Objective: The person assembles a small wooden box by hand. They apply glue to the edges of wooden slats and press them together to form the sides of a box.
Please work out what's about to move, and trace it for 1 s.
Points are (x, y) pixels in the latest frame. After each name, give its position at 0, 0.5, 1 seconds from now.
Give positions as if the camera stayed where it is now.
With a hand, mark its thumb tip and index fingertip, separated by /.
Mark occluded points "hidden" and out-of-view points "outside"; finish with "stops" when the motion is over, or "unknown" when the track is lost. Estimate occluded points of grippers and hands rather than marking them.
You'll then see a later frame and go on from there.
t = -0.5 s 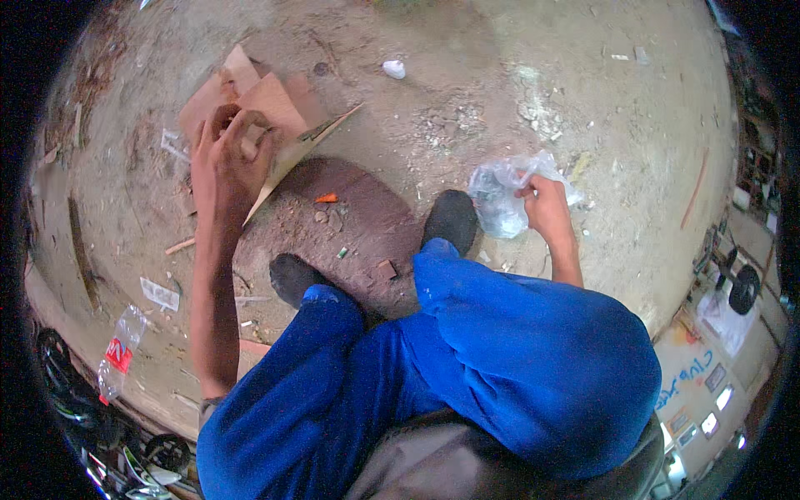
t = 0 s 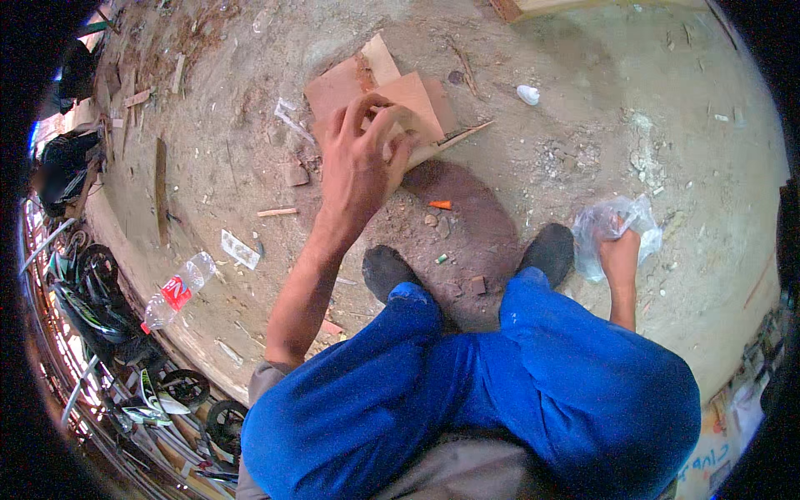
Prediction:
thin rectangular wooden panel: (405, 110) (409, 106) (377, 82)
left hand: (413, 140)/(403, 111) (405, 147)/(400, 122) (349, 129)/(340, 118)
right hand: (603, 230)/(606, 219) (611, 237)/(616, 229) (626, 243)/(624, 231)

